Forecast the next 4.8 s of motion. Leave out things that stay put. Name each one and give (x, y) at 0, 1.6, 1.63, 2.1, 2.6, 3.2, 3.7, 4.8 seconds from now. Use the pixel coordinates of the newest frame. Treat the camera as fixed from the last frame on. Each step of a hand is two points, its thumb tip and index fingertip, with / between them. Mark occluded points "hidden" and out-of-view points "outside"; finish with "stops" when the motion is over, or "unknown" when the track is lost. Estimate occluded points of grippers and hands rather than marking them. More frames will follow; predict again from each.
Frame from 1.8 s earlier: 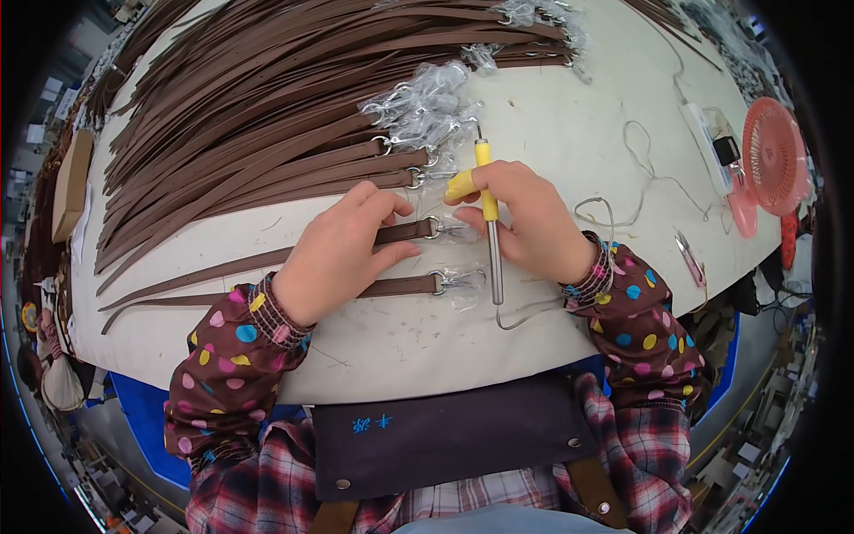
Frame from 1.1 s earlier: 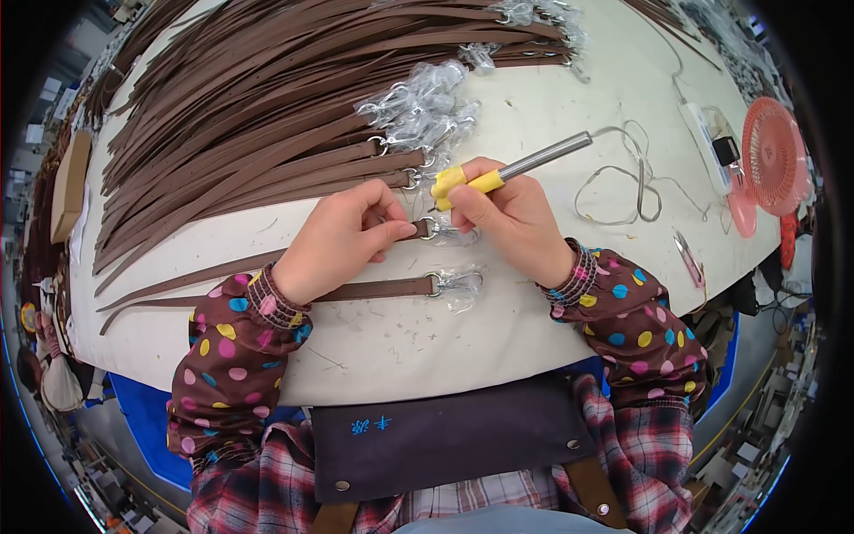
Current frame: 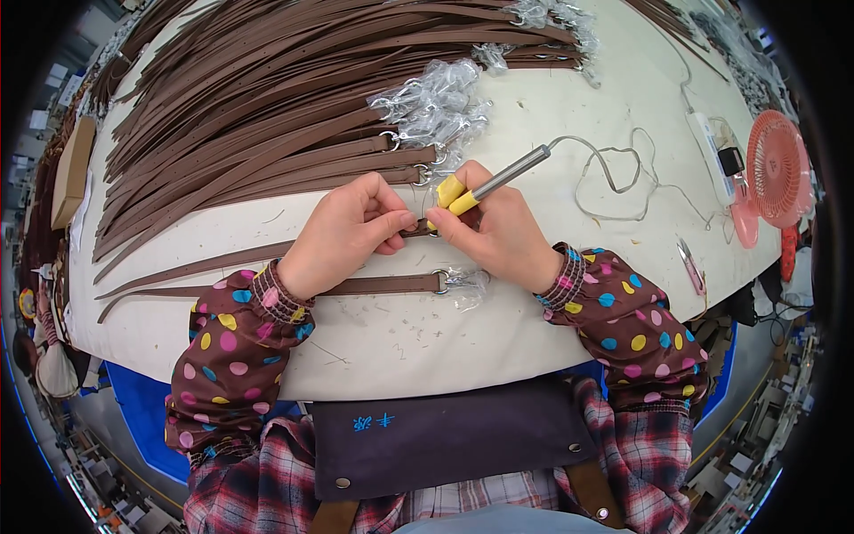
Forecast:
yellow and silver corded heat pen: (483, 191) (504, 180) (500, 182) (486, 185) (484, 186) (491, 184) (520, 187) (491, 197)
brown strap with metal clasp: hidden (269, 252) (268, 252) (268, 252) (265, 252) (261, 253) (272, 227) (276, 253)
right hand: (429, 218)/(454, 196) (445, 201)/(463, 185) (442, 202)/(460, 186) (433, 207)/(454, 191) (432, 209)/(455, 190) (435, 206)/(454, 189) (454, 208)/(471, 189) (437, 221)/(457, 204)

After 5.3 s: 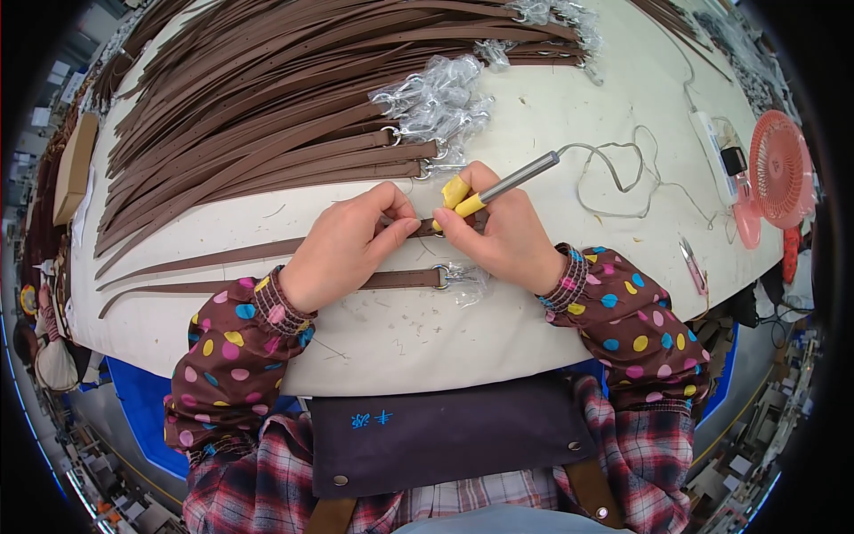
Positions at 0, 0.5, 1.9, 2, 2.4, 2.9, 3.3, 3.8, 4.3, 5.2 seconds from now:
yellow and silver corded heat pen: (490, 194) (507, 183) (506, 185) (510, 189) (530, 174) (525, 209) (478, 232) (485, 235) (508, 221) (520, 187)
brown strap with metal clasp: (277, 248) (276, 249) (267, 261) (217, 280) (222, 285) stops
brown strap with metal clasp: hidden hidden hidden hidden (243, 188) (265, 239) (274, 259) (276, 256) stops
right hand: (437, 219)/(460, 200) (447, 205)/(466, 192) (446, 202)/(466, 188) (450, 203)/(467, 189) (467, 178)/(481, 169) (475, 189)/(477, 162) (455, 236)/(450, 209) (470, 229)/(467, 214) (483, 214)/(480, 191) (460, 203)/(474, 192)

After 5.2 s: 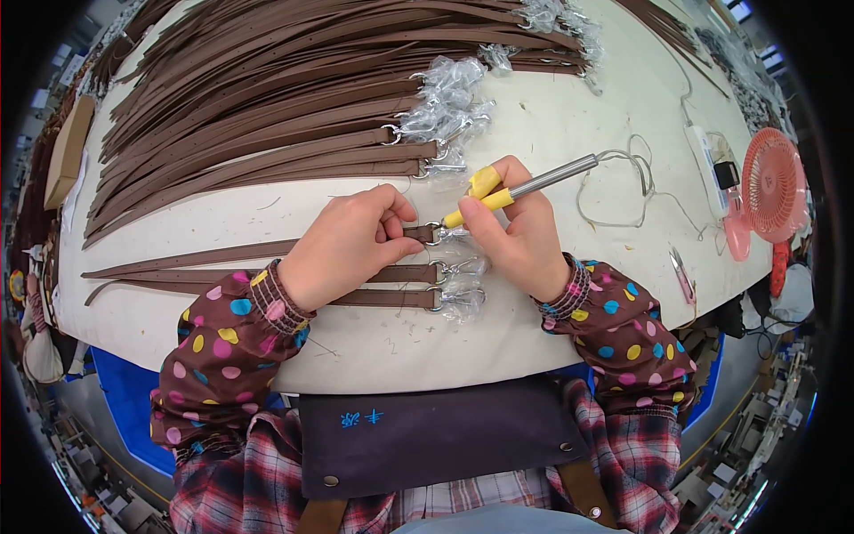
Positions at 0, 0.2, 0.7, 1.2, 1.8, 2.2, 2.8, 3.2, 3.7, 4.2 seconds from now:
yellow and silver corded heat pen: (519, 191) (520, 191) (513, 198) (491, 207) (486, 207) (485, 207) (510, 196) (491, 197) stops
left hand: (416, 248)/(401, 224) (417, 247)/(403, 224) (420, 237)/(406, 233) (409, 225)/(396, 226) (409, 226)/(396, 227) (409, 225)/(397, 226) (419, 227)/(403, 224) (403, 208)/(394, 214) stops
right hand: (460, 204)/(473, 193) (462, 203)/(475, 193) (455, 214)/(471, 199) (436, 226)/(457, 207) (433, 228)/(457, 209) (433, 227)/(457, 209) (449, 208)/(470, 192) (437, 214)/(458, 199) stops

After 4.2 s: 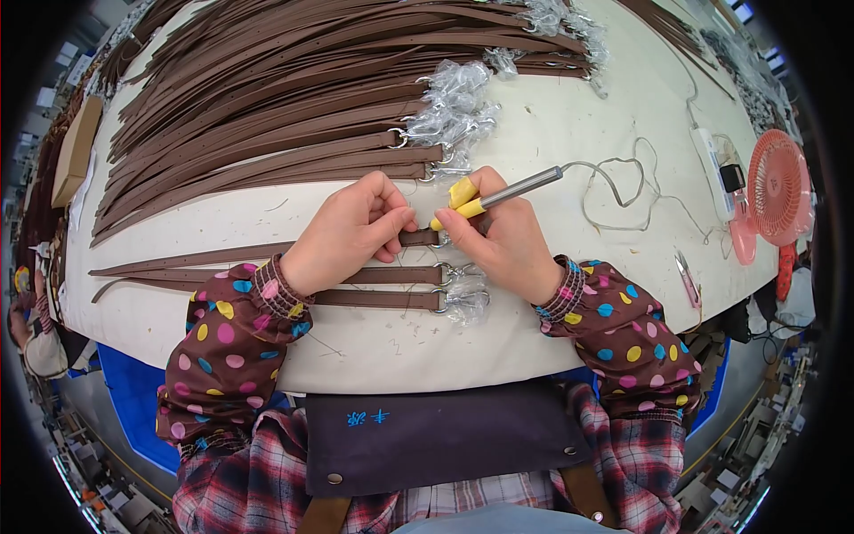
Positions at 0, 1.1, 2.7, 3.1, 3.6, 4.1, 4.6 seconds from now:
yellow and silver corded heat pen: (491, 200) (509, 198) (522, 193) (508, 199) (493, 201) stops
brown strap with metal clasp: (274, 250) (280, 240) (223, 244) (272, 240) stops
left hand: (409, 212)/(400, 216) (417, 243)/(409, 227) (430, 228)/(415, 221) (420, 224)/(407, 215) (416, 211)/(400, 210) stops
right hand: (439, 216)/(463, 201) (452, 211)/(474, 198) (462, 202)/(484, 191) (451, 210)/(475, 197) (440, 214)/(463, 199) stops

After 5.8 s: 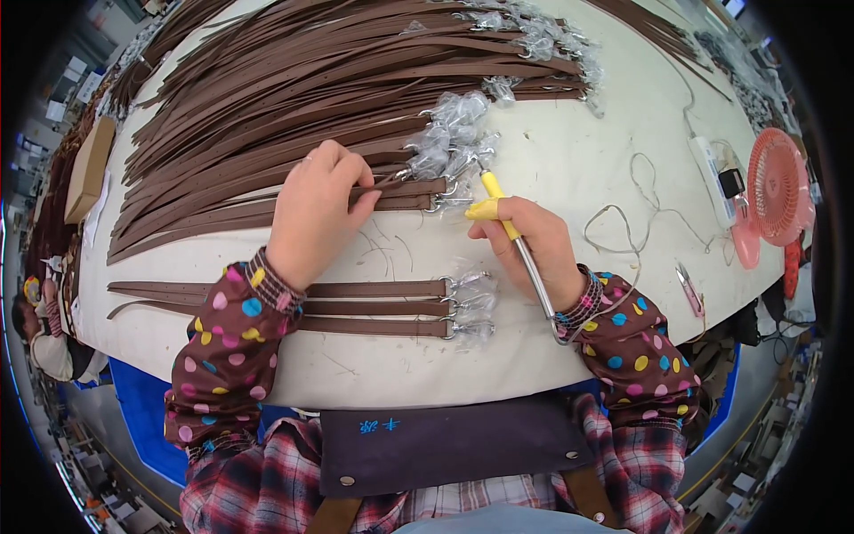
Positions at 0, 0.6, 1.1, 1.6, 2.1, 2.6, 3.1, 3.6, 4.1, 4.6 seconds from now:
yellow and silver corded heat pen: (519, 246) (514, 246) (535, 212) (491, 208) (487, 211) (485, 212) (486, 212) (491, 204) (484, 205) (482, 205)
brown strap with metal clasp: (264, 220) (285, 251) stops
left hand: (369, 195)/(360, 181) (410, 253)/(403, 225) (419, 246)/(406, 234) (416, 230)/(402, 232) unknown
right hand: (478, 230)/(478, 218) (474, 234)/(475, 215) (485, 216)/(471, 196) (440, 225)/(460, 216) (438, 227)/(458, 217) (434, 228)/(461, 214) (439, 224)/(460, 216) (438, 217)/(464, 208) stops

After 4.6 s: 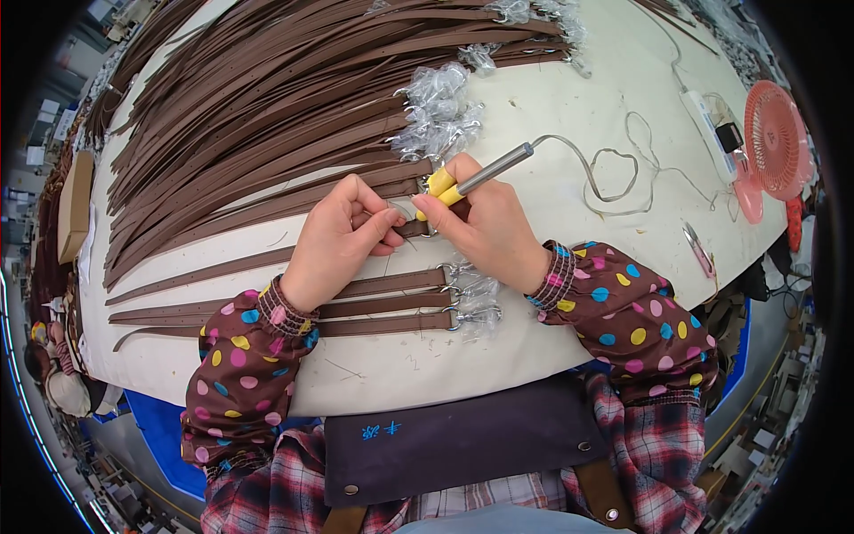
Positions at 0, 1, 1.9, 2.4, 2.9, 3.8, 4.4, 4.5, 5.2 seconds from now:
yellow and silver corded heat pen: (468, 184) (515, 186) (478, 206) (478, 206) (476, 208) (477, 198) (487, 201) (500, 220) (472, 237)
left hand: (393, 210)/(380, 213) (411, 253)/(401, 233) unknown
right hand: (420, 201)/(446, 194) (455, 200)/(468, 193) (426, 229)/(448, 213) (426, 229)/(450, 213) (426, 228)/(451, 212) (424, 218)/(449, 203) (429, 222)/(449, 208) (440, 227)/(449, 209) (442, 240)/(436, 221)

